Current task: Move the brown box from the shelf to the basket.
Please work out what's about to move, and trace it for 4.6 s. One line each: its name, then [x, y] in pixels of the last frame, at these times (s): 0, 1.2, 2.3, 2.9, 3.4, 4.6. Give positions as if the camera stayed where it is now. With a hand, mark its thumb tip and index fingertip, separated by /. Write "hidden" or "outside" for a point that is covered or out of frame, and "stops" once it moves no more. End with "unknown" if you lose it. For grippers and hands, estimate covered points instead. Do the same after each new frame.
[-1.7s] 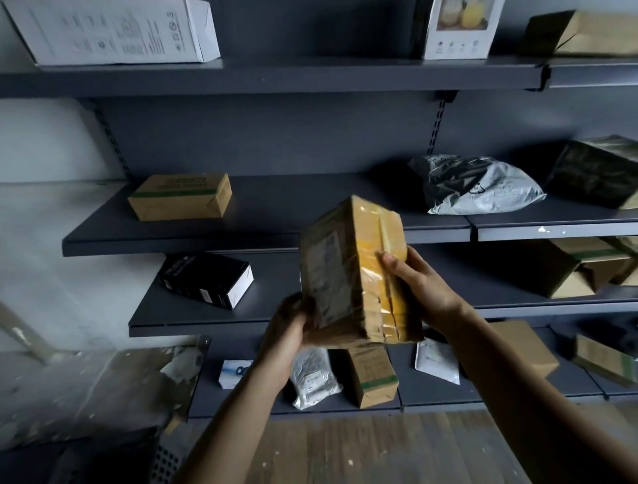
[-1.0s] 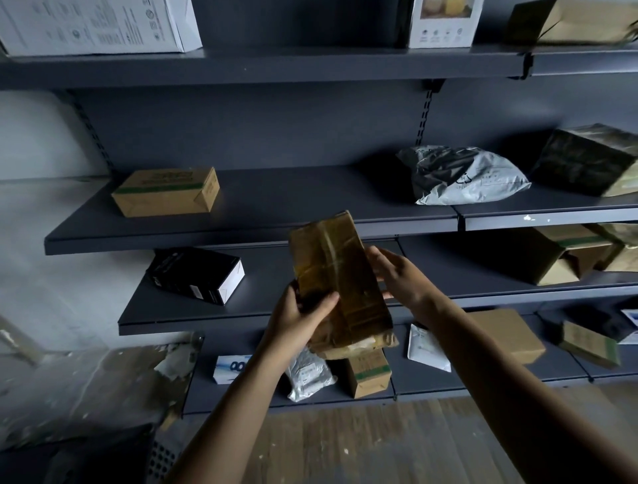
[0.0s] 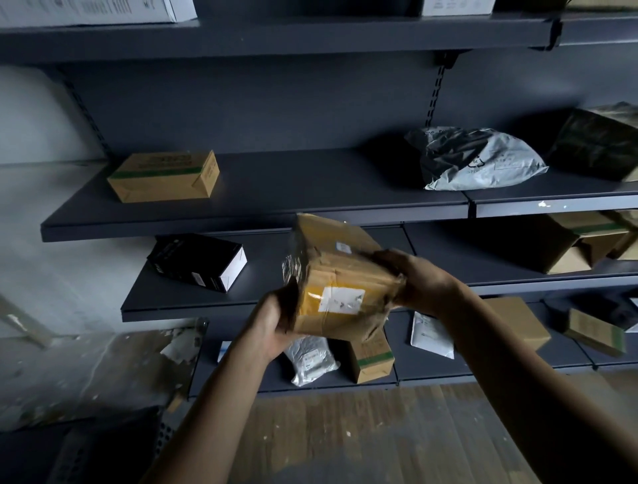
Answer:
brown cardboard box with yellow tape: [341, 281] [345, 270] [379, 271] outside outside outside
left hand: [303, 281]/[315, 293] [325, 237]/[319, 233] [366, 256]/[339, 206] [622, 259]/[589, 216] outside outside
right hand: [374, 255]/[362, 266] [380, 245]/[388, 234] [410, 268]/[444, 218] [614, 314]/[625, 289] outside outside

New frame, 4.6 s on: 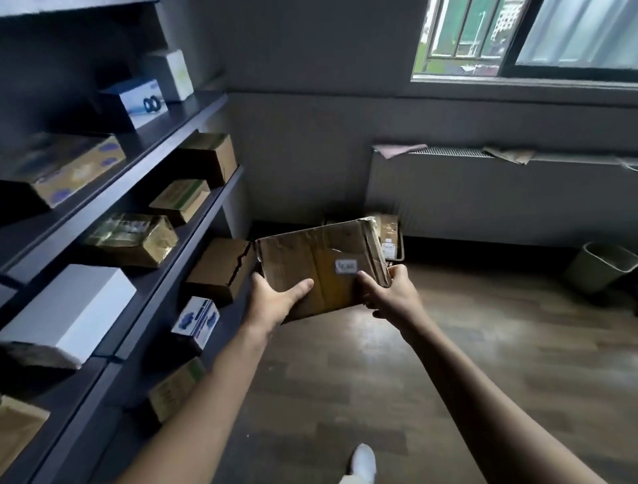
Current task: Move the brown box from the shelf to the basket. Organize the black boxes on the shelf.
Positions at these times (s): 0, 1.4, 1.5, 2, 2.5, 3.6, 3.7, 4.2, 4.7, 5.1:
brown cardboard box with yellow tape: [321, 267] [351, 192] [352, 196] [346, 225] [341, 240] [338, 185] [338, 185] hidden hidden hidden
left hand: [312, 280]/[278, 272] [344, 191]/[329, 189] [346, 195]/[331, 193] [339, 221]/[329, 218] [333, 237]/[323, 232] [302, 150]/[295, 152] [295, 138]/[287, 139] [264, 118]/[253, 116] [280, 252]/[252, 260] unknown
right hand: [354, 270]/[376, 273] [364, 193]/[371, 196] [364, 196]/[371, 200] [358, 225]/[362, 227] [349, 240]/[358, 238] [310, 141]/[308, 144] [303, 130]/[299, 133] [271, 106]/[259, 109] [282, 221]/[256, 235] unknown

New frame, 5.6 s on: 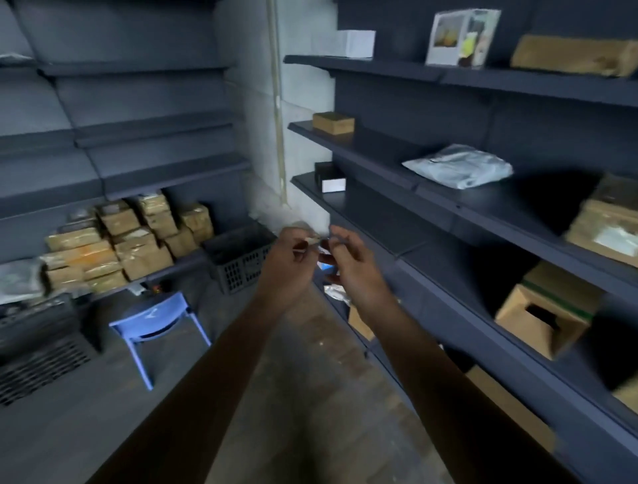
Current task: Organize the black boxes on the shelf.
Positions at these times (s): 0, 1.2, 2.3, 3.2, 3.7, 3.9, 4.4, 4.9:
black hair drier box: [330, 178] [330, 178] [326, 177] [317, 188] [303, 183] [297, 179] [295, 157] [302, 134]
left hand: [313, 247]/[317, 237] [274, 159]/[276, 157] [299, 171]/[303, 172] [300, 176]/[300, 182] [282, 168]/[289, 171] [280, 157]/[285, 161] [273, 139]/[276, 134] [273, 126]/[279, 117]
right hand: [332, 236]/[327, 225] [293, 163]/[295, 163] [314, 176]/[324, 173] [312, 180]/[314, 187] [301, 169]/[305, 174] [295, 166]/[297, 166] [291, 141]/[296, 144] [293, 116]/[297, 120]

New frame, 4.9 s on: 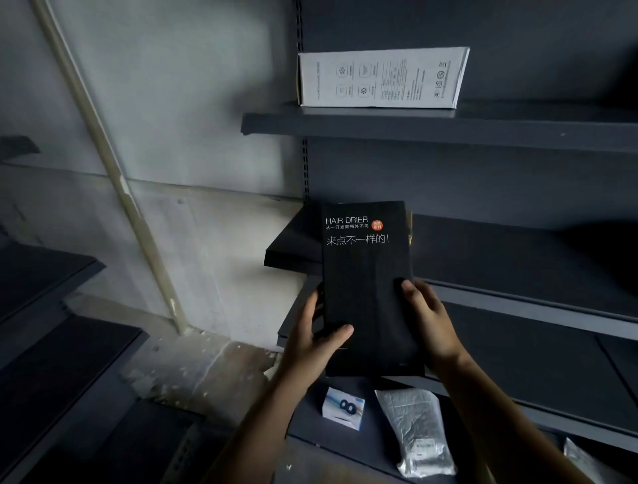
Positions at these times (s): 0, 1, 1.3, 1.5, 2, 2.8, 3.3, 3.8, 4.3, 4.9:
black hair drier box: [370, 288] [365, 287] [360, 287] [358, 282] [365, 290] [364, 297] [367, 298] [368, 303] [362, 306] [363, 315]
left hand: [353, 327]/[329, 285] [356, 308]/[357, 295] [343, 289]/[356, 289] [335, 285]/[358, 288] [329, 295]/[332, 275] [343, 312]/[338, 288] [378, 313]/[350, 278] [350, 290]/[345, 287] [325, 285]/[346, 311] [314, 305]/[317, 321]
right hand: [401, 282]/[392, 279] [387, 294]/[379, 276] [393, 288]/[375, 278] [391, 294]/[373, 288] [386, 308]/[393, 285] [392, 308]/[406, 294] [378, 314]/[395, 270] [401, 297]/[385, 291] [403, 311]/[386, 319] [397, 315]/[381, 310]

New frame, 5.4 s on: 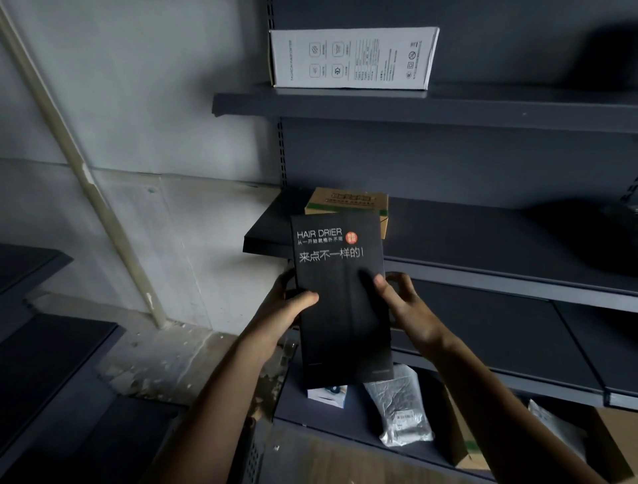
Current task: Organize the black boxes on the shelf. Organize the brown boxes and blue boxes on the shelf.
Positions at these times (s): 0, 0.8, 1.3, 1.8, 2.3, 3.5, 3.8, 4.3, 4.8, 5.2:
black hair drier box: [342, 297] [334, 309] [344, 335] [332, 302] [331, 296] hidden hidden hidden hidden hidden
left hand: [318, 295]/[311, 268] [328, 348]/[301, 303] [337, 347]/[334, 347] [330, 322]/[335, 317] [362, 324]/[367, 321] outside outside unknown
right hand: [375, 279]/[372, 278] [366, 323]/[367, 292] [388, 343]/[394, 330] [369, 321]/[376, 317] [386, 321]/[391, 312] outside outside unknown

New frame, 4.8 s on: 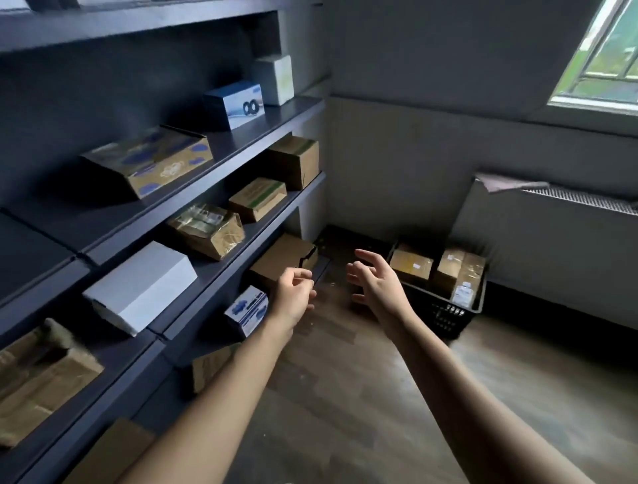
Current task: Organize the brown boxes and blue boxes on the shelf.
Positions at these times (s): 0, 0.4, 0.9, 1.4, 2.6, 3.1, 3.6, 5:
brown cardboard box with torn edge: [282, 259] [282, 259] [282, 259] [282, 259] [292, 266] [290, 267] [289, 267] [283, 274]
left hand: [306, 280]/[311, 274] [301, 232]/[304, 228] [303, 230]/[304, 224] [294, 265]/[295, 258] [294, 285]/[288, 278] [286, 288]/[279, 280] [280, 281]/[274, 277] [307, 276]/[302, 255]
right hand: [351, 262]/[351, 250] [331, 213]/[329, 209] [314, 217]/[311, 216] [303, 252]/[299, 250] [304, 277]/[297, 277] [311, 269]/[303, 263] [314, 257]/[314, 245] [313, 254]/[311, 261]

